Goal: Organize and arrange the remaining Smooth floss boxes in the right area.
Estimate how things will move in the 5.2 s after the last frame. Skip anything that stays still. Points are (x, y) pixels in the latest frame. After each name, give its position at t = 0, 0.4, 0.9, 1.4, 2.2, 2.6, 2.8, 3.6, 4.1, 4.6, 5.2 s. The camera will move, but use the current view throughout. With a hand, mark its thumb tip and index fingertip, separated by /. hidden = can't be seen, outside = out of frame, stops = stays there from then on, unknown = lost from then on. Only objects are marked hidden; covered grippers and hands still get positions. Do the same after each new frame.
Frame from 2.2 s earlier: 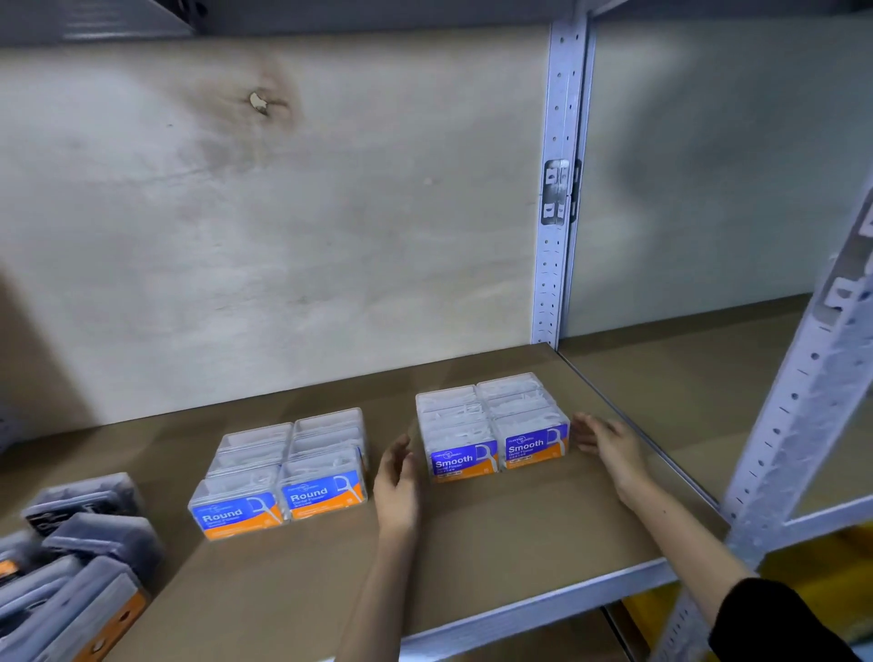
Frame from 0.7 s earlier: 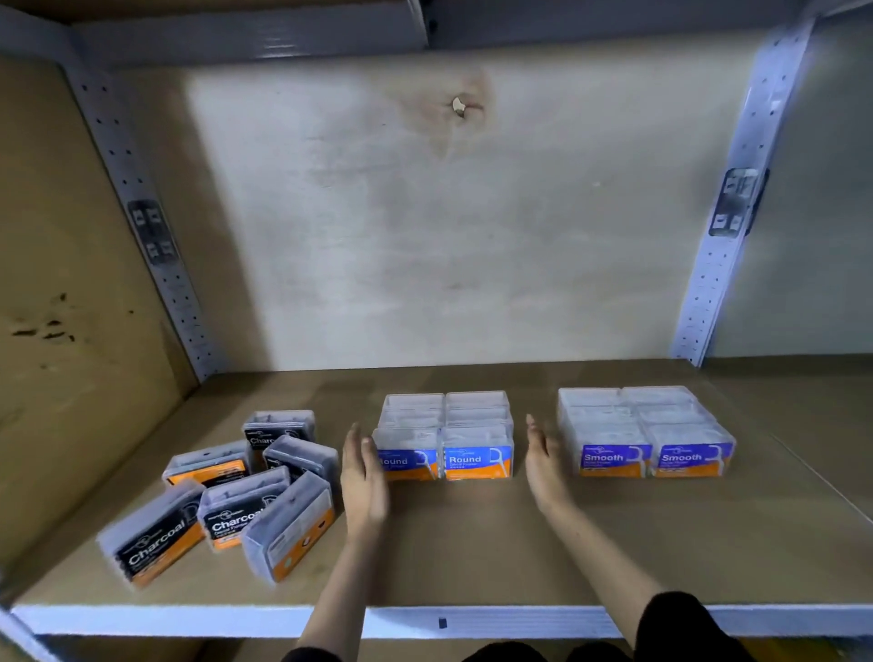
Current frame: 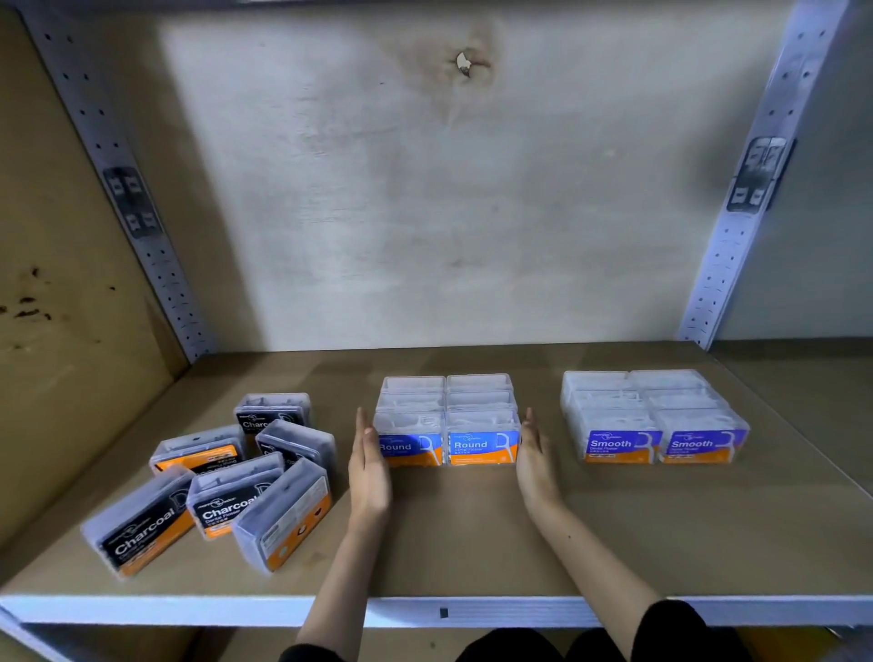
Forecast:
Charcoal floss box: (198, 452) (198, 452) (198, 452) (198, 452) (198, 452) (198, 452) (198, 452) (198, 452) (204, 452) (210, 442) (202, 418)
Charcoal floss box: (273, 412) (273, 412) (273, 412) (273, 412) (273, 412) (273, 412) (273, 412) (273, 412) (268, 412) (300, 409) (302, 407)
left hand: (368, 426)/(359, 405) (371, 428)/(361, 411) (385, 443)/(368, 430) (385, 443)/(370, 430) (387, 450)/(372, 433) (391, 508)/(390, 491) (380, 533)/(385, 515) (168, 464)/(190, 438) (199, 451)/(212, 423) (237, 435)/(256, 402) (181, 443)/(169, 422)
right hand: (527, 420)/(529, 403) (534, 422)/(526, 414) (514, 447)/(518, 431) (520, 442)/(521, 426) (521, 447)/(522, 437) (492, 491)/(489, 483) (443, 522)/(437, 513) (298, 427)/(294, 425) (261, 412)/(281, 394) (295, 413)/(303, 390) (302, 413)/(306, 393)

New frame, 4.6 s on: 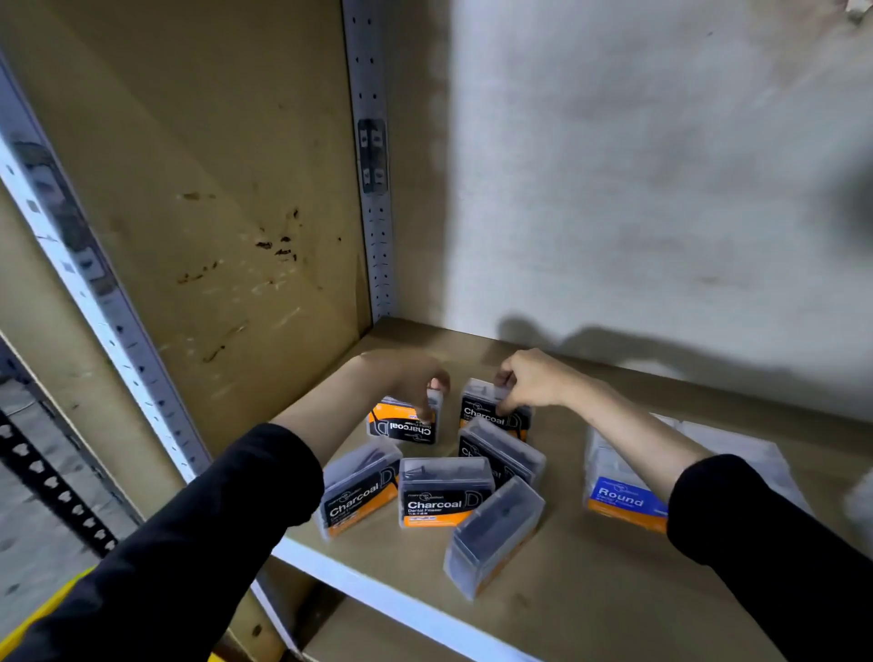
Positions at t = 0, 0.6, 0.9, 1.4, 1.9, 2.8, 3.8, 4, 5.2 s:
Charcoal floss box: (405, 416) (406, 391) (394, 406) (419, 394) (418, 394) (416, 379) stops
Charcoal floss box: (495, 408) (499, 406) (498, 408) (487, 404) (476, 403) (483, 391) stops
Charcoal floss box: (359, 489) (359, 489) (359, 489) (359, 489) (359, 489) (357, 483) (406, 413) (408, 411) (404, 400)
Charcoal floss box: (502, 453) (502, 453) (502, 453) (502, 453) (502, 453) (499, 449) (473, 425) (472, 424) (474, 415)
left hand: (432, 418)/(448, 386) (380, 410)/(374, 386) (381, 416)/(380, 368) (398, 389)/(417, 364) (402, 388)/(420, 364) (366, 477)/(367, 439) (381, 410)/(399, 386) (384, 406)/(403, 381) (435, 466)/(442, 452)
right hand: (492, 412)/(498, 387) (499, 413)/(501, 390) (495, 406)/(495, 381) (498, 399)/(480, 378) (487, 401)/(473, 377) (494, 462)/(510, 433) (490, 430)/(478, 403) (487, 426)/(476, 399) (502, 548)/(478, 516)

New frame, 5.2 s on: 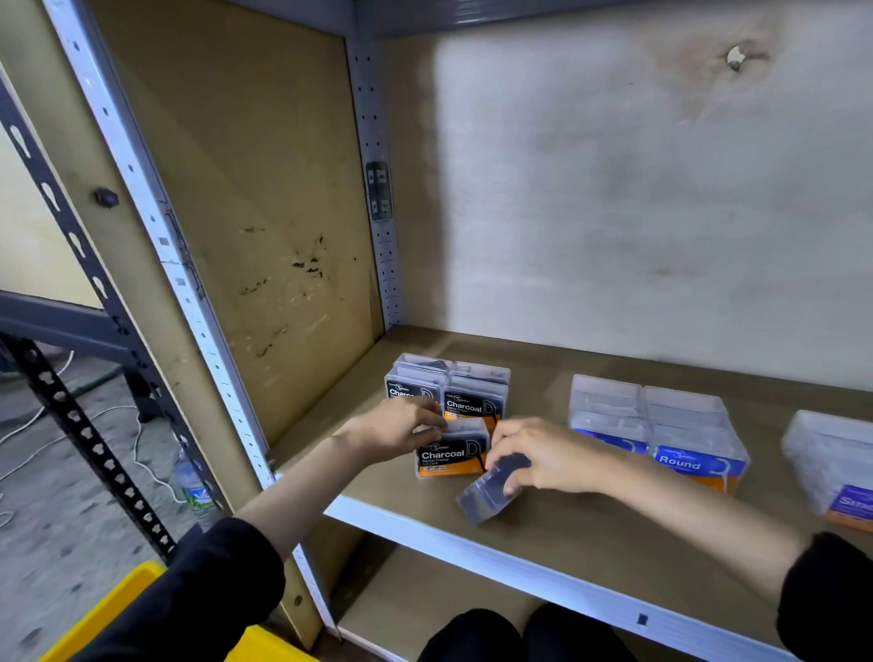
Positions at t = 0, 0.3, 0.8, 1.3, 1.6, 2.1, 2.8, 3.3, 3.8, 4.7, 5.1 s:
Charcoal floss box: (452, 449) (452, 447) (440, 446) (437, 443) (426, 436) (407, 412) (409, 411) stops
Charcoal floss box: (494, 489) (504, 496) (512, 489) (507, 498) (497, 476) (476, 427) (468, 420) stops
left hand: (441, 427)/(447, 419) (444, 423)/(448, 413) (428, 434)/(438, 410) (417, 442)/(427, 413) (401, 426)/(418, 400) (375, 418)/(397, 397) (388, 407)/(403, 379) (392, 410)/(401, 384) (401, 406)/(401, 385) (387, 368)/(406, 358) (390, 367)/(408, 357)
right hand: (495, 479)/(477, 460) (507, 497)/(497, 482) (515, 493)/(499, 454) (513, 495)/(505, 464) (501, 469)/(495, 443) (480, 419)/(480, 398) (472, 413)/(473, 387) (472, 487)/(476, 442) (469, 410)/(480, 391) (510, 379)/(489, 378) (512, 377)/(491, 377)

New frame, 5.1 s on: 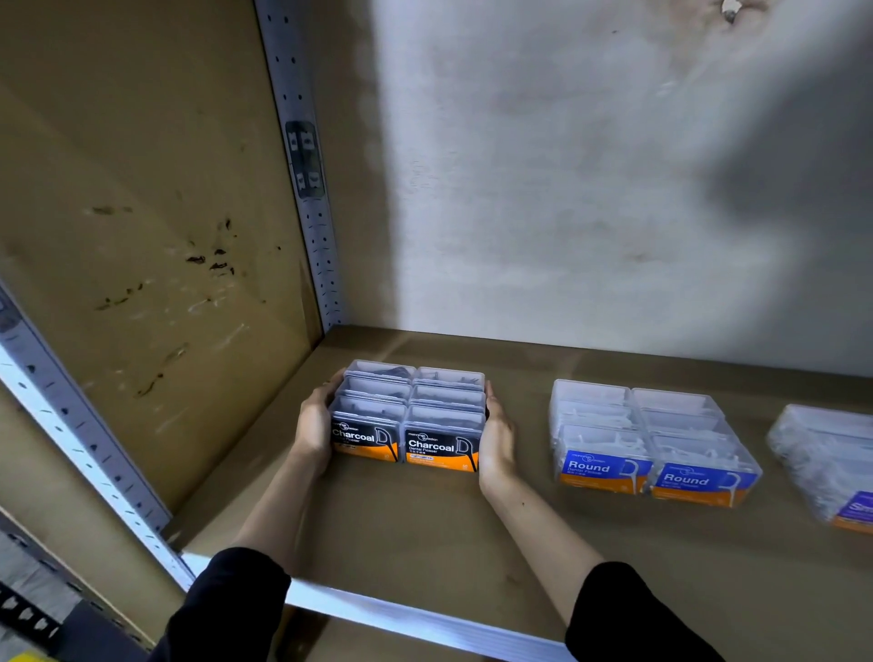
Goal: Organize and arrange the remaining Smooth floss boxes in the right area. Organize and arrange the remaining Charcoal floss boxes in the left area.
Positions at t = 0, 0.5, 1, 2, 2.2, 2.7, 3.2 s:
left hand: (334, 385)/(357, 369) (324, 374)/(339, 367) (366, 442)/(360, 409) (342, 435)/(350, 409) (343, 436)/(351, 410) (352, 427)/(362, 400) (330, 427)/(335, 417)
right hand: (485, 387)/(459, 387) (489, 383)/(479, 380) (456, 453)/(448, 433) (461, 438)/(447, 421) (453, 428)/(438, 408) (453, 429)/(438, 407) (475, 428)/(459, 405)

